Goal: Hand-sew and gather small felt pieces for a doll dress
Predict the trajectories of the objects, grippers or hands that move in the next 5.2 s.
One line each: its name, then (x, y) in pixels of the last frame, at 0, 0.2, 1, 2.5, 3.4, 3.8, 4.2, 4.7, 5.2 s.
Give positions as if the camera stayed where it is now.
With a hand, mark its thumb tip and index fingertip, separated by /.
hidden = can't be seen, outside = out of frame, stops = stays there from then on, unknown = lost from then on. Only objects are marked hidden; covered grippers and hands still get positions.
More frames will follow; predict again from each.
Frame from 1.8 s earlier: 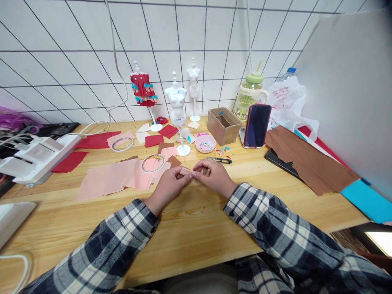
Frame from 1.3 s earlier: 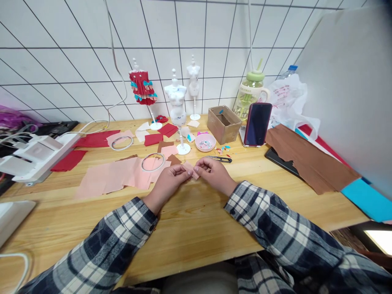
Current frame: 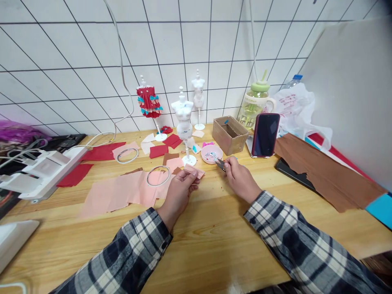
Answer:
pink and brown fabric strip: (194, 171) (191, 170) (195, 171) (195, 172) (201, 177) (201, 178) (196, 173) stops
black thread snips: (220, 164) (213, 177) (204, 184) (207, 190) (212, 192) (212, 192) (216, 198) (212, 201) (213, 201)
left hand: (200, 173)/(197, 175) (195, 171)/(193, 172) (199, 173)/(196, 175) (200, 174)/(197, 175) (205, 180)/(203, 183) (207, 181)/(204, 184) (201, 176)/(199, 177) stops
right hand: (225, 166)/(222, 167) (209, 181)/(208, 181) (201, 186)/(201, 189) (206, 187)/(207, 194) (206, 191)/(208, 194) (206, 193)/(212, 195) (205, 190)/(210, 194) (203, 187)/(204, 191) (204, 187)/(202, 190)

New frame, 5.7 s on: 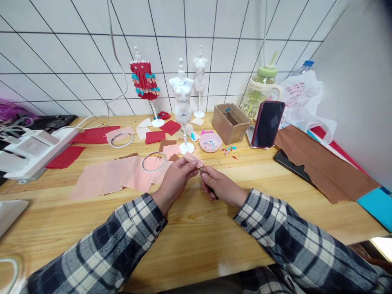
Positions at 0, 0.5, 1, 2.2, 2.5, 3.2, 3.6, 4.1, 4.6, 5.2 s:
black thread snips: (208, 186) (208, 178) (209, 178) (209, 176) (209, 175) (212, 187) (211, 187) (210, 187) (208, 181) (208, 173)
left hand: (198, 163)/(197, 165) (200, 165)/(198, 165) (204, 168)/(201, 170) (205, 169)/(202, 172) (206, 169)/(202, 172) (198, 162)/(196, 164) (200, 163)/(198, 165) (199, 163)/(198, 165) (199, 163)/(198, 165) (202, 166)/(199, 168)
right hand: (199, 175)/(200, 179) (205, 175)/(208, 182) (204, 178)/(210, 182) (206, 179)/(213, 180) (206, 179)/(214, 180) (200, 176)/(203, 179) (202, 174)/(201, 177) (202, 174)/(202, 177) (202, 174)/(204, 179) (207, 173)/(208, 180)

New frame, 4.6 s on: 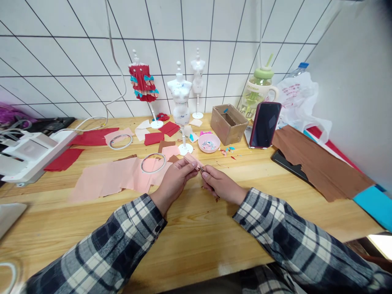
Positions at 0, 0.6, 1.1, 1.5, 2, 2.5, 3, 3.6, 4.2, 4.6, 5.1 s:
black thread snips: (207, 181) (207, 174) (207, 174) (207, 174) (207, 174) (207, 173) (209, 188) (208, 188) (206, 171) (207, 174) (207, 175)
right hand: (201, 174)/(203, 179) (206, 173)/(207, 180) (204, 175)/(210, 180) (204, 176)/(209, 179) (204, 176)/(212, 179) (204, 175)/(212, 178) (199, 175)/(200, 179) (199, 176)/(200, 177) (207, 167)/(206, 177) (207, 170)/(208, 181) (204, 171)/(211, 180)

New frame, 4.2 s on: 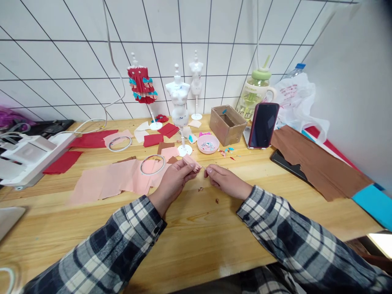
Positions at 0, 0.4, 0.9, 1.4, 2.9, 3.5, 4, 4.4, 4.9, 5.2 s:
black thread snips: (206, 172) (206, 175) (207, 176) (206, 175) (208, 188) (209, 167) (216, 167) (221, 162) (220, 161) (218, 167)
right hand: (206, 168)/(206, 178) (206, 171)/(207, 182) (204, 172)/(211, 181) (203, 175)/(213, 181) (200, 173)/(200, 179) (207, 164)/(208, 171) (203, 171)/(204, 171) (213, 163)/(210, 164) (211, 162)/(211, 166) (210, 165)/(208, 168)

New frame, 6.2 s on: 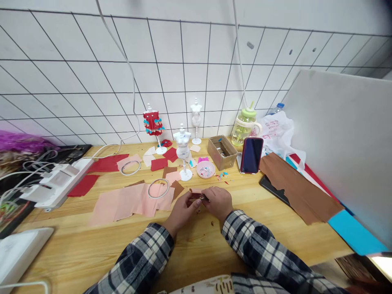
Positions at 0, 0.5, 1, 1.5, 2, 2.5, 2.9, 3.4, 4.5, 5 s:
pink and brown fabric strip: (196, 193) (194, 199) (193, 200) (196, 207) (190, 200) (180, 191) (178, 188) (191, 194) (201, 197) (205, 196)
black thread snips: (204, 198) (202, 208) (206, 204) (209, 197) (205, 208) (204, 222) (215, 185) (221, 193) stops
left hand: (202, 201)/(203, 196) (201, 210)/(209, 198) (191, 195)/(198, 198) (196, 200)/(202, 209) (188, 190)/(195, 193) (180, 185)/(185, 188) (183, 189)/(183, 182) (194, 199)/(191, 185) (201, 202)/(200, 191) (198, 205)/(199, 206)
right hand: (202, 196)/(204, 197) (204, 200)/(200, 198) (202, 205)/(199, 198) (199, 204)/(200, 203) (203, 201)/(201, 201) (191, 219)/(180, 234) (210, 185)/(206, 183) (195, 204)/(196, 193) (204, 194)/(204, 198) (214, 190)/(212, 192)

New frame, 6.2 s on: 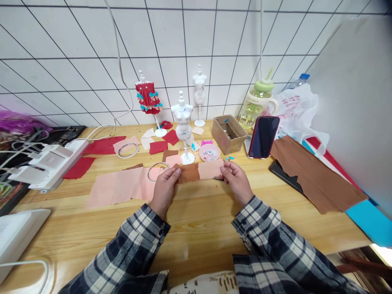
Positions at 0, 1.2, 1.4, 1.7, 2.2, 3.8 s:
pink and brown fabric strip: (200, 171) (197, 188) (194, 189) (203, 186) (200, 188) (190, 177)
black thread snips: (228, 178) (228, 178) (228, 178) (228, 178) (228, 178) (203, 182)
left hand: (182, 170)/(184, 172) (193, 180)/(190, 187) (189, 177)/(189, 180) (177, 167)/(202, 178) (203, 184)/(206, 177) (197, 179)/(198, 171)
right hand: (221, 167)/(220, 167) (211, 182)/(207, 170) (203, 189)/(201, 188) (208, 178)/(208, 178) (203, 180)/(203, 181) (202, 185)/(201, 192)

